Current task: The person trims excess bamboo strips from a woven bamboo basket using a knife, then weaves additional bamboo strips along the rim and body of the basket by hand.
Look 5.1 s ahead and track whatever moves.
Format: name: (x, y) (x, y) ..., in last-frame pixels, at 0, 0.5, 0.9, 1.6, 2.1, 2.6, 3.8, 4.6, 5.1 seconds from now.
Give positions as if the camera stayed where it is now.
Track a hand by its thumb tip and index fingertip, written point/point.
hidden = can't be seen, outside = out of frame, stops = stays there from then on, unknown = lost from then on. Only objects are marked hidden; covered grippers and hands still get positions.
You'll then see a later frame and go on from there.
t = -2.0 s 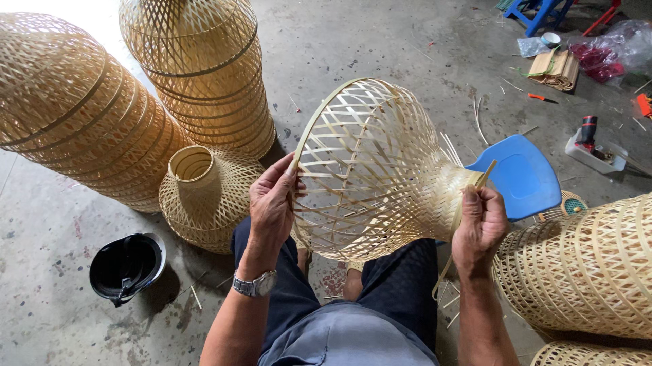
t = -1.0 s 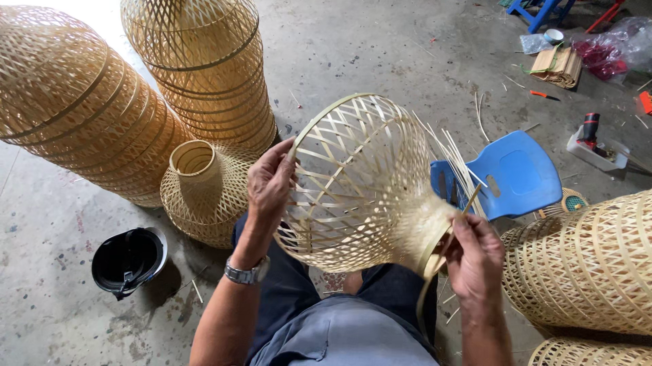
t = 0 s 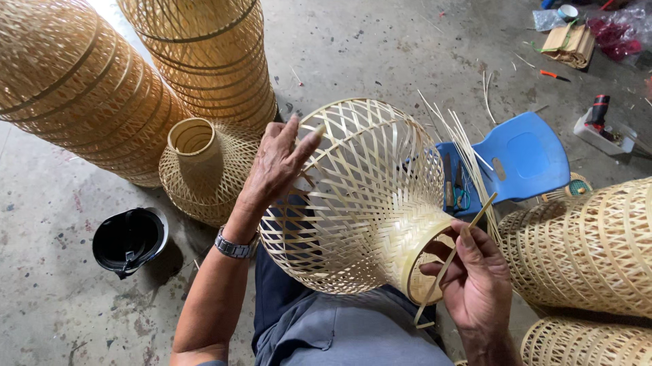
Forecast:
woven bamboo basket with narrow neck: (357, 201) (357, 203) (350, 204) (343, 204) (342, 205) (346, 205) (352, 208) stops
long thin bamboo strip: (447, 262) (530, 230) (413, 242) (366, 233) (358, 219) hidden hidden hidden hidden
left hand: (315, 144)/(305, 115) (330, 158)/(292, 122) (327, 159)/(295, 121) (333, 166)/(292, 121) (336, 166)/(293, 119) (335, 165)/(292, 118) (332, 205)/(304, 133) (331, 202)/(307, 129) (328, 201)/(308, 129)
right hand: (470, 239)/(459, 228) (541, 250)/(533, 234) (435, 249)/(411, 221) (390, 232)/(380, 219) (381, 235)/(382, 229) (369, 231)/(367, 213) (376, 245)/(366, 222) stops

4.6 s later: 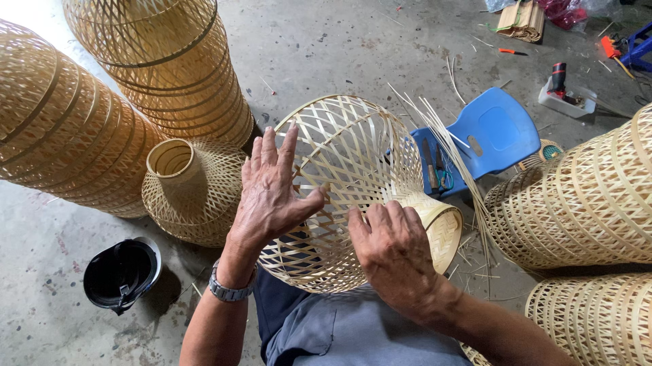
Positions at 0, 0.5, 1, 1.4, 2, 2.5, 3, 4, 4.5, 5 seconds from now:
left hand: (323, 194)/(289, 126) (321, 193)/(290, 126) (313, 173)/(285, 128) (301, 161)/(284, 131) (301, 161)/(279, 130) (310, 167)/(276, 130) (316, 160)/(272, 125) (309, 151)/(289, 147) (302, 152)/(275, 132) (309, 162)/(273, 128)
right hand: (369, 227)/(360, 208) (372, 227)/(358, 205) (372, 227)/(362, 208) (365, 228)/(354, 205) (364, 229)/(356, 206) (366, 232)/(362, 212) (377, 236)/(364, 213) (370, 233)/(353, 211) (369, 229)/(353, 207) (377, 251)/(360, 223)

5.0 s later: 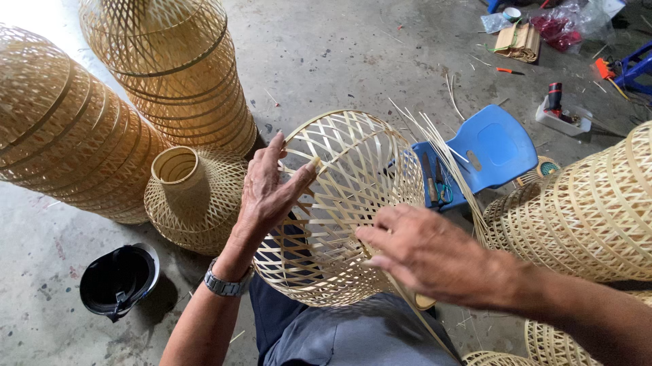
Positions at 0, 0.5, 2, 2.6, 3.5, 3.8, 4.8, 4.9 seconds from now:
woven bamboo basket with narrow neck: (342, 210) (348, 220) stops
long thin bamboo strip: (402, 292) (382, 268) (376, 256) (375, 248) stops
left hand: (312, 169)/(278, 136) (329, 196)/(279, 135) (308, 178)/(295, 138) (299, 149)/(300, 140) (302, 148)/(311, 149) stops
right hand: (377, 256)/(361, 229) (331, 171)/(329, 170) (335, 173)/(332, 166) (324, 184)/(325, 175) (329, 176)/(330, 167) (330, 178)/(331, 166) (327, 156)/(331, 159) (329, 154)/(333, 157)

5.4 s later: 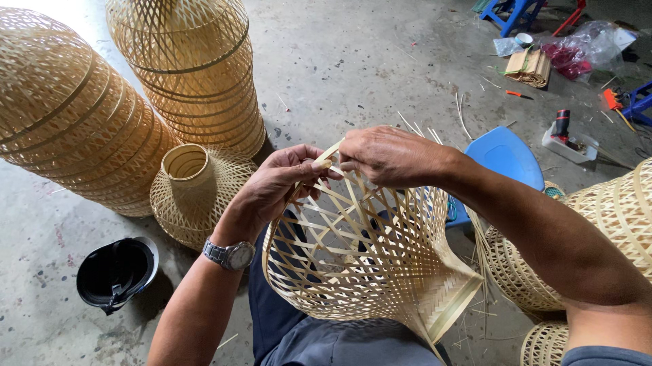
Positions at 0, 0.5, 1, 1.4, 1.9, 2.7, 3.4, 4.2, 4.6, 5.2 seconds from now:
left hand: (318, 161)/(328, 160) (314, 161)/(324, 160) (314, 154)/(330, 159) (321, 158)/(337, 158) (320, 158)/(335, 159) (319, 158)/(334, 159) (321, 159)/(333, 160) (319, 164)/(338, 153) (318, 165)/(333, 142) (321, 167)/(335, 143)
right hand: (344, 168)/(357, 166) (354, 191)/(359, 191) (346, 198)/(355, 189) (339, 184)/(356, 191) (348, 182)/(349, 163) (346, 187)/(341, 158) (344, 197)/(345, 192) (354, 167)/(352, 157) (343, 175)/(342, 162) (336, 169)/(349, 173)

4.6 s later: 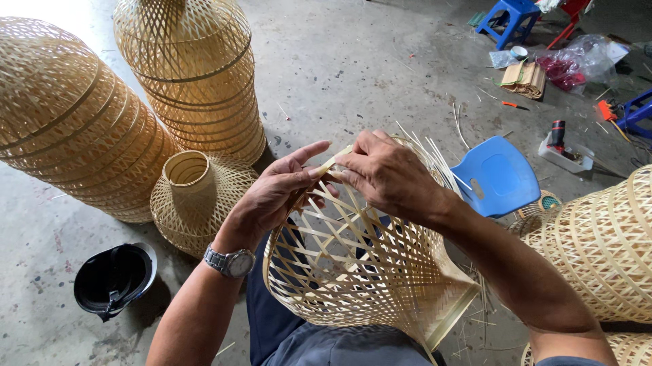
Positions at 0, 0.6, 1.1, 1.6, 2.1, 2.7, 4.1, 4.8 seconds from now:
left hand: (316, 168)/(330, 146) (318, 170)/(333, 148) (317, 168)/(334, 158) (321, 167)/(330, 165) (324, 167)/(333, 168) stops
right hand: (340, 178)/(340, 165) (334, 172)/(346, 176) (337, 156)/(346, 160) (337, 170)/(344, 159) (342, 167)/(345, 148) (344, 170)/(336, 163) (352, 179)/(340, 174) (347, 182)/(341, 177)

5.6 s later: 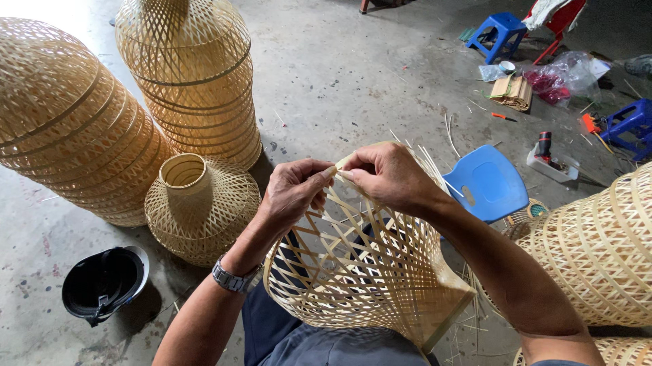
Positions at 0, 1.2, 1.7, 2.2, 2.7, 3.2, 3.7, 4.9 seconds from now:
right hand: (346, 175)/(340, 173) (350, 177)/(348, 177) (351, 180)/(348, 178) (353, 180)/(349, 178) (348, 179)/(343, 177) (351, 177)/(351, 180) (355, 177)/(352, 179) (360, 181)/(359, 182)

